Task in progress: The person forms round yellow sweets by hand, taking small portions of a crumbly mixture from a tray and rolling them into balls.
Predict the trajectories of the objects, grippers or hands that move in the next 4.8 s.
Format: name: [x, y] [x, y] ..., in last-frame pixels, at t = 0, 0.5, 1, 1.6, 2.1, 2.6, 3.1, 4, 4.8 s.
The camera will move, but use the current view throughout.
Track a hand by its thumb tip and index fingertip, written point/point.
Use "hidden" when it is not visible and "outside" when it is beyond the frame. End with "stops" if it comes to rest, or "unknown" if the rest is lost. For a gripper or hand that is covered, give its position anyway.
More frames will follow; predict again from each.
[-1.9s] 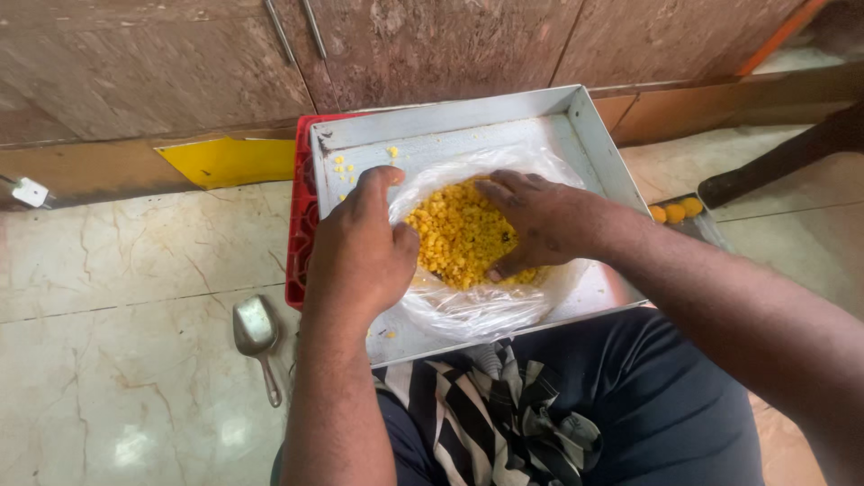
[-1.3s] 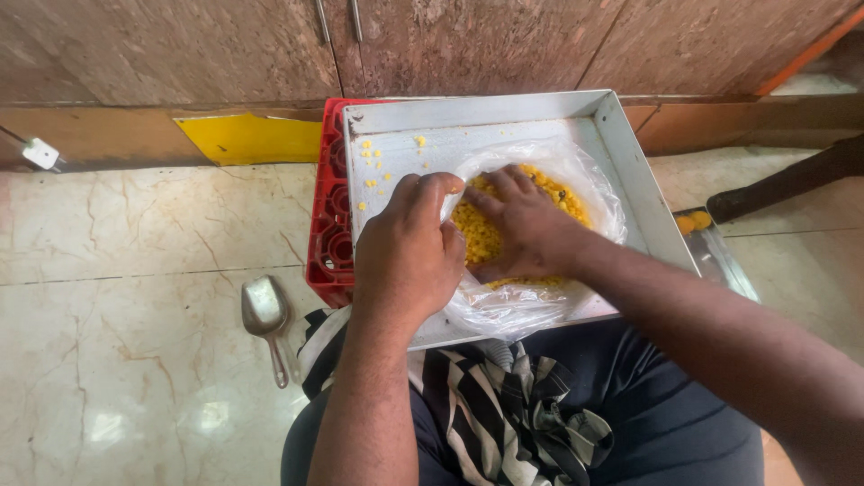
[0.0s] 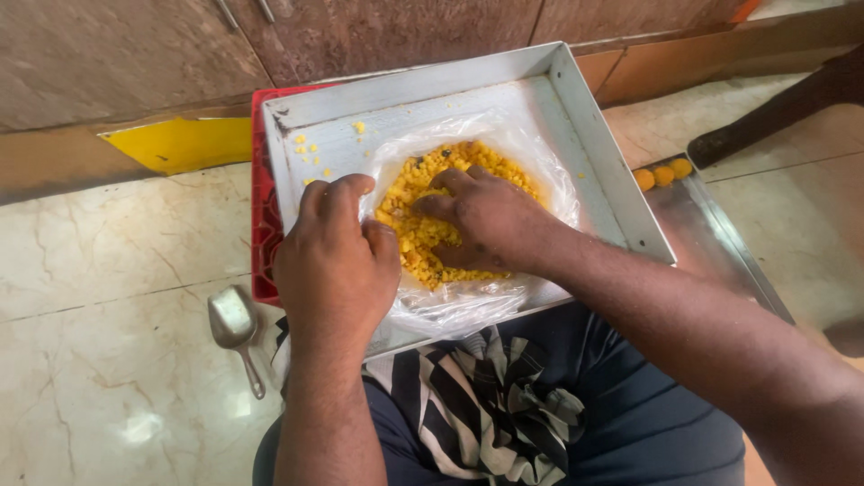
left hand: [369, 221]/[363, 184] [373, 228]/[366, 185] [373, 228]/[367, 178] [370, 232]/[354, 188] [378, 238]/[354, 193] [377, 241]/[360, 196] [365, 254]/[352, 214] [366, 247]/[361, 205] [370, 236]/[356, 196]
right hand: [442, 259]/[416, 201] [429, 281]/[385, 196] [471, 240]/[441, 169] [461, 205]/[444, 165] [450, 207]/[442, 178] [453, 257]/[428, 176] [443, 255]/[425, 181] [438, 262]/[398, 240] [504, 190]/[488, 152]

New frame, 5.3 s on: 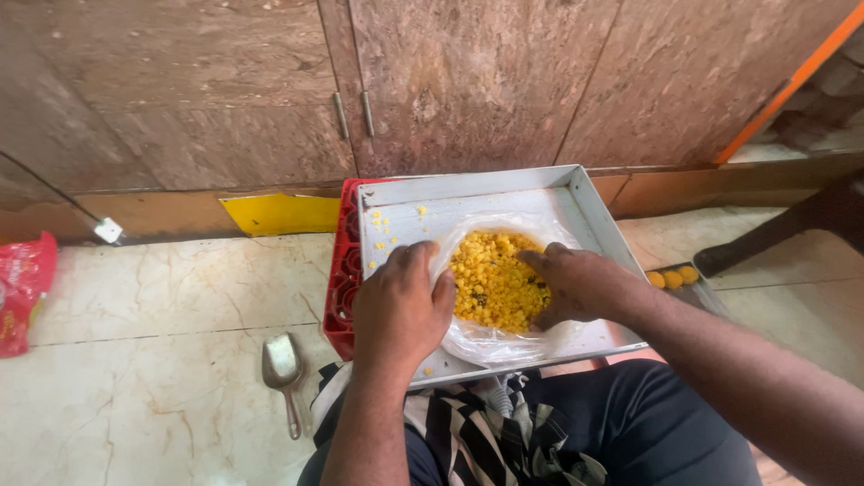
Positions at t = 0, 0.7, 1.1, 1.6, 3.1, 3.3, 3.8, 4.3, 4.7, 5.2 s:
ball of yellow sweet mixture: hidden hidden [488, 286] [516, 253] [529, 287] [520, 263] [528, 277] [538, 288] [521, 259] [537, 284]
left hand: [451, 275]/[429, 245] [475, 277]/[461, 252] [472, 293]/[454, 271] [540, 244]/[514, 219] [553, 291]/[540, 286] [529, 255]/[523, 255] [548, 272]/[543, 257] [558, 283]/[544, 279] [534, 253]/[529, 256] [555, 281]/[555, 260]
right hand: [533, 332]/[518, 250] [471, 313]/[476, 279] [476, 308]/[475, 284] [522, 221]/[493, 226] [536, 234]/[507, 247] [537, 247]/[503, 250] [534, 248]/[506, 245] [557, 246]/[518, 255] [546, 245]/[504, 246] [545, 246]/[514, 247]

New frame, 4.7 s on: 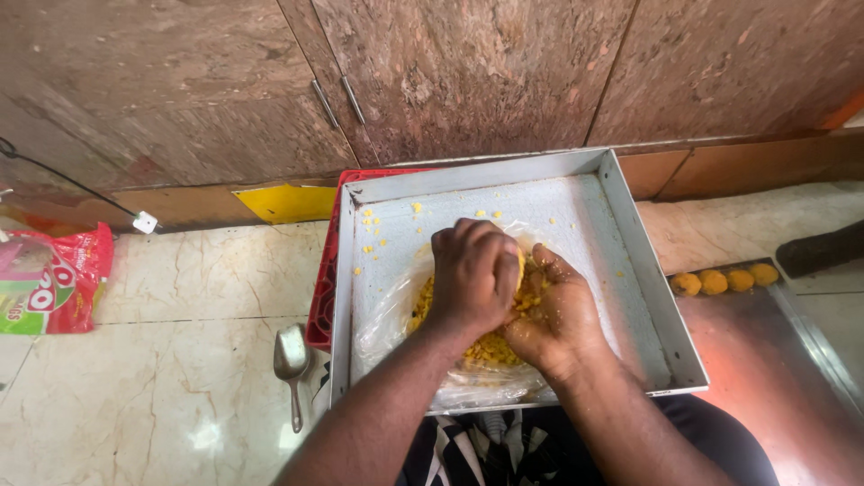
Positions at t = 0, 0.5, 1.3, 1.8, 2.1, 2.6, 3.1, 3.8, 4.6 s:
ball of yellow sweet mixture: [510, 271] [524, 304] [530, 280] [533, 300] [529, 310] [525, 283] [535, 301] [540, 277] [538, 311]
left hand: [525, 265]/[520, 268] [538, 309]/[542, 281] [525, 247]/[521, 250] [549, 294]/[545, 260] [549, 319]/[535, 312] [530, 274]/[523, 251] [545, 305]/[548, 268] [544, 260]/[536, 248] [553, 323]/[546, 304]
right hand: [543, 254]/[492, 254] [545, 253]/[506, 254] [559, 248]/[498, 245] [579, 255]/[515, 250] [574, 250]/[505, 263] [545, 252]/[502, 250] [551, 243]/[513, 240] [571, 240]/[508, 239] [581, 258]/[509, 262]

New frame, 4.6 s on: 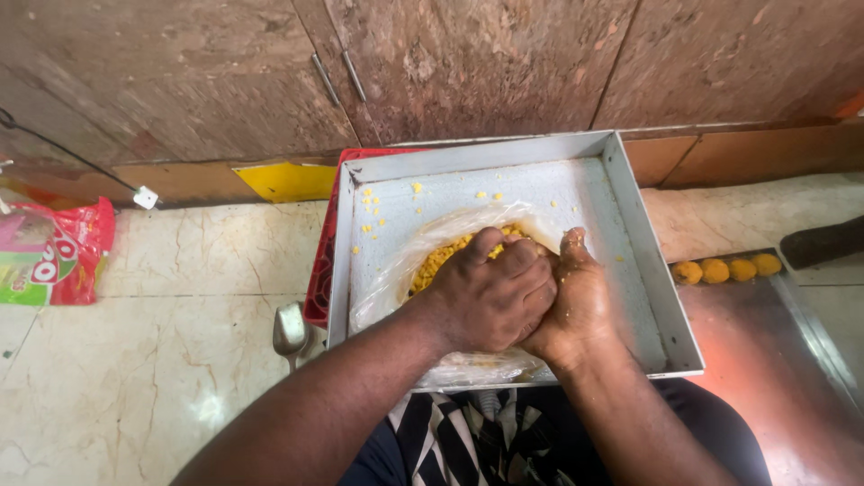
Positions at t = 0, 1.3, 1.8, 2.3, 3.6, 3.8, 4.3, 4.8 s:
ball of yellow sweet mixture: [535, 290] [529, 292] [539, 276] [538, 274] [512, 265] [524, 272] [521, 273] [495, 278]
left hand: [549, 303]/[543, 284] [545, 303]/[534, 283] [558, 310]/[566, 254] [573, 321]/[580, 240] [502, 304]/[493, 274] [513, 323]/[500, 295] [450, 269]/[442, 259] [484, 289]/[477, 257]
right hand: [580, 238]/[508, 241] [573, 238]/[499, 245] [564, 227]/[516, 225] [574, 225]/[533, 226] [535, 229]/[514, 228] [534, 227]/[523, 226] [514, 234]/[513, 236] [515, 225]/[482, 238]

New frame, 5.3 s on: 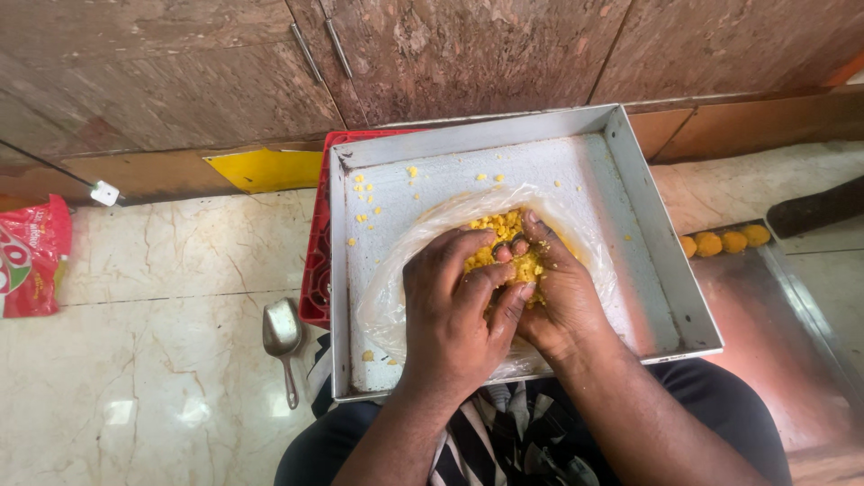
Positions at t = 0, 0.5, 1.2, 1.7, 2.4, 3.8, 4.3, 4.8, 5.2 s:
ball of yellow sweet mixture: [522, 273] [538, 286] [548, 275] [520, 267] [547, 289] [544, 254] [560, 277] [544, 274] [567, 272]
left hand: [526, 290]/[507, 269] [556, 321]/[536, 284] [458, 295]/[476, 259] [455, 260]/[458, 242] [568, 316]/[560, 304] [561, 260]/[564, 231] [578, 300]/[577, 246] [563, 290]/[563, 275] [593, 313]/[595, 266]
right hand: [531, 206]/[514, 221] [558, 215]/[512, 222] [561, 198]/[563, 253] [533, 218]/[506, 225] [562, 222]/[532, 237] [580, 228]/[535, 214] [585, 214]/[543, 222] [581, 228]/[531, 238] [588, 216]/[551, 222]

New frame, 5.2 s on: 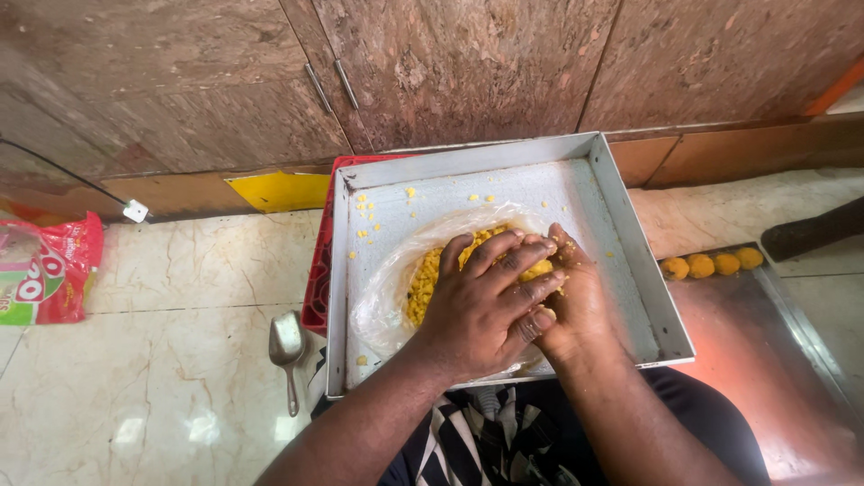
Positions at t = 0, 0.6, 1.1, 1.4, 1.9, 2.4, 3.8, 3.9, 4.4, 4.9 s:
ball of yellow sweet mixture: [535, 278] [526, 293] [539, 276] [531, 294] [524, 258] [527, 291] [511, 258] [519, 270] [525, 292] [532, 278]
left hand: [552, 312]/[555, 271] [545, 305]/[535, 294] [557, 314]/[562, 276] [539, 305]/[544, 287] [534, 257]/[540, 229] [529, 300]/[533, 279] [528, 267]/[531, 246] [540, 274]/[537, 239] [536, 306]/[536, 294] [563, 305]/[552, 251]
right hand: [559, 229]/[524, 234] [549, 230]/[503, 239] [561, 226]/[522, 232] [554, 239]/[517, 249] [560, 232]/[513, 229] [545, 237]/[505, 247] [562, 233]/[507, 235] [551, 229]/[511, 227] [545, 235]/[509, 243] [564, 231]/[522, 233]

